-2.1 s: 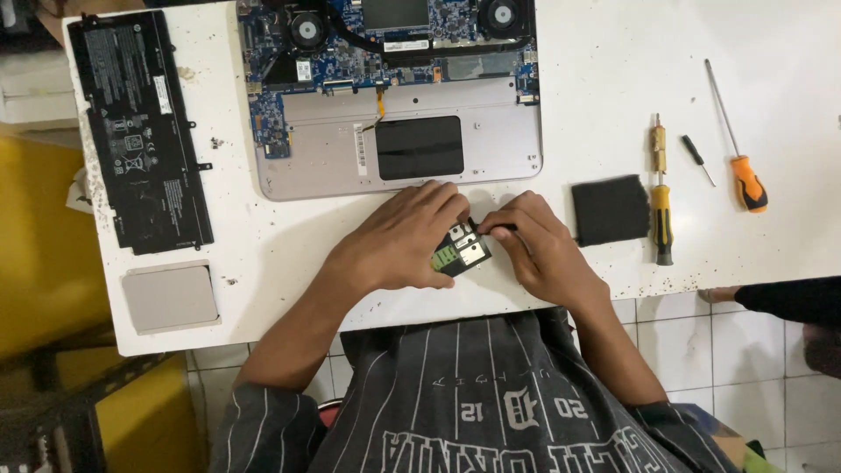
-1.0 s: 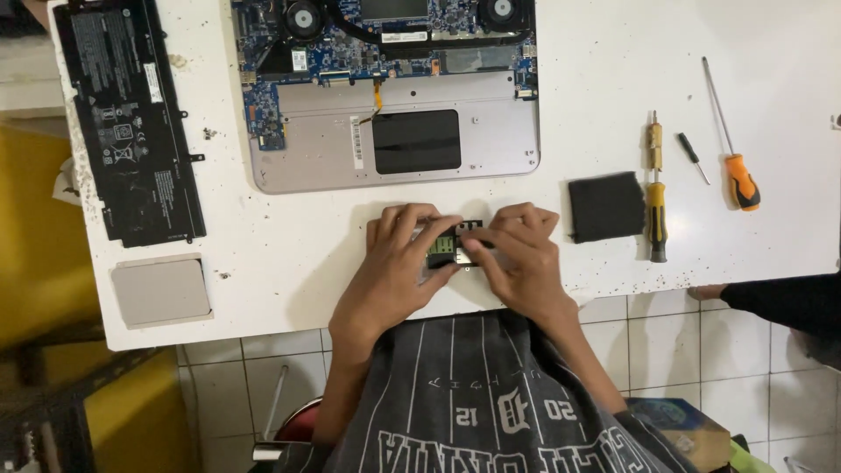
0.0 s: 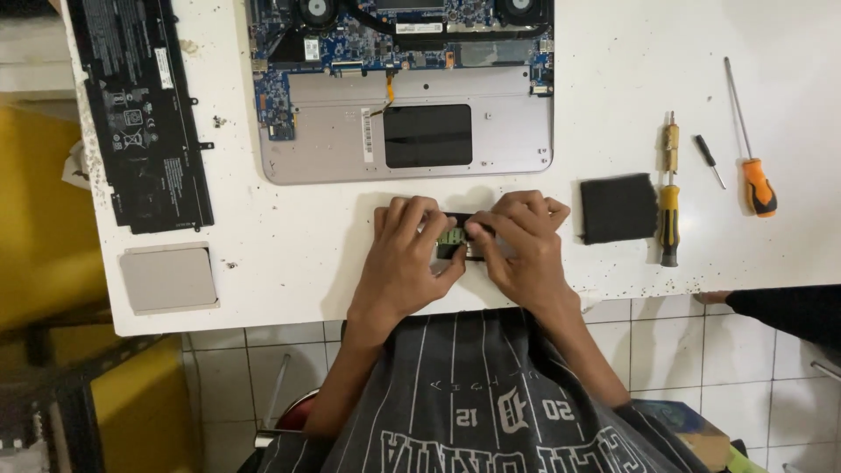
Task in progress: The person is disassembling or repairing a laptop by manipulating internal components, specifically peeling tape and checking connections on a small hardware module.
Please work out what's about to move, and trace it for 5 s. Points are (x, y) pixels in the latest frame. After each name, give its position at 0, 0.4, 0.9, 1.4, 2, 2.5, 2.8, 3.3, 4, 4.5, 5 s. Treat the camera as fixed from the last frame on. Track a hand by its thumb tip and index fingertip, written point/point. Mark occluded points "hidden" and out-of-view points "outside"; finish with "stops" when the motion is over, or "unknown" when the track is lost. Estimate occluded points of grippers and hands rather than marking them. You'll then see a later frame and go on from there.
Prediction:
left hand: (465, 250)/(450, 231) (464, 235)/(449, 228) (463, 232)/(450, 225) (464, 231)/(450, 224) (461, 230)/(450, 223) (464, 232)/(450, 225) (464, 231)/(449, 224) (463, 232)/(450, 225) (478, 270)/(471, 210) (479, 267)/(464, 221) (482, 265)/(461, 221)
right hand: (474, 218)/(475, 220) (493, 213)/(489, 218) (475, 217)/(475, 220) (482, 213)/(475, 215) (483, 221)/(478, 219) (490, 216)/(485, 219) (494, 215)/(489, 218) (485, 220)/(486, 219) (524, 210)/(516, 211) (479, 226)/(483, 228) (501, 230)/(502, 234)

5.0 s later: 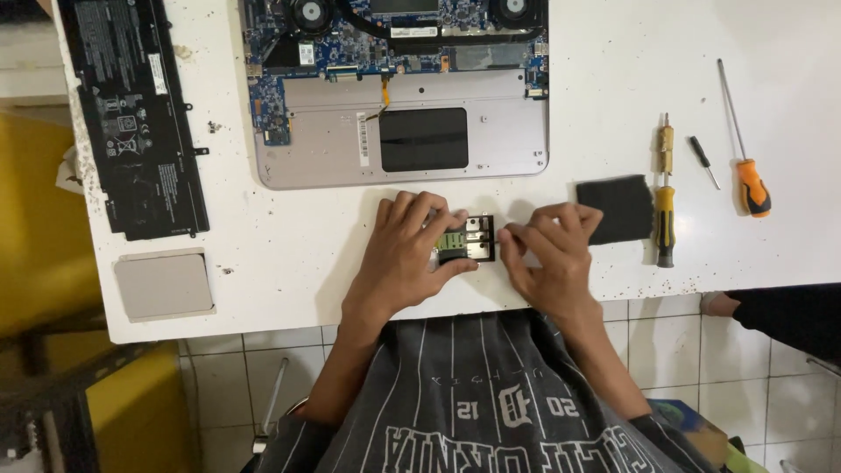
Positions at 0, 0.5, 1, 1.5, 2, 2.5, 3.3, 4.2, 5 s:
left hand: (480, 270)/(458, 226) (477, 274)/(459, 224) (478, 273)/(459, 228) (477, 275)/(455, 229) (478, 277)/(455, 230) (478, 276)/(455, 229) (458, 274)/(455, 237) stops
right hand: (498, 235)/(499, 239) (482, 248)/(483, 250) (492, 246)/(495, 247) (478, 260)/(484, 257) (470, 263)/(475, 260) (481, 252)/(484, 249) (477, 261)/(479, 258) (483, 239)/(488, 239) (467, 234)/(470, 237)

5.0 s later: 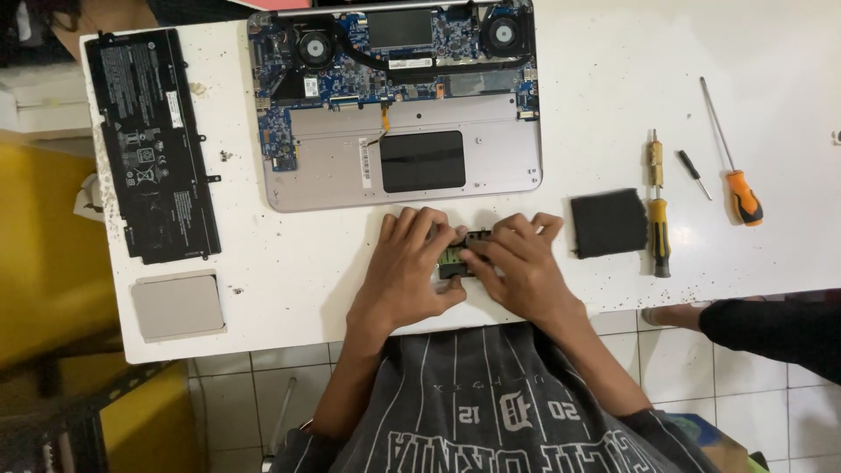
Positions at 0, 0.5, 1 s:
right hand: (466, 247)/(470, 249) (480, 231)/(480, 232) (474, 236)/(478, 233)

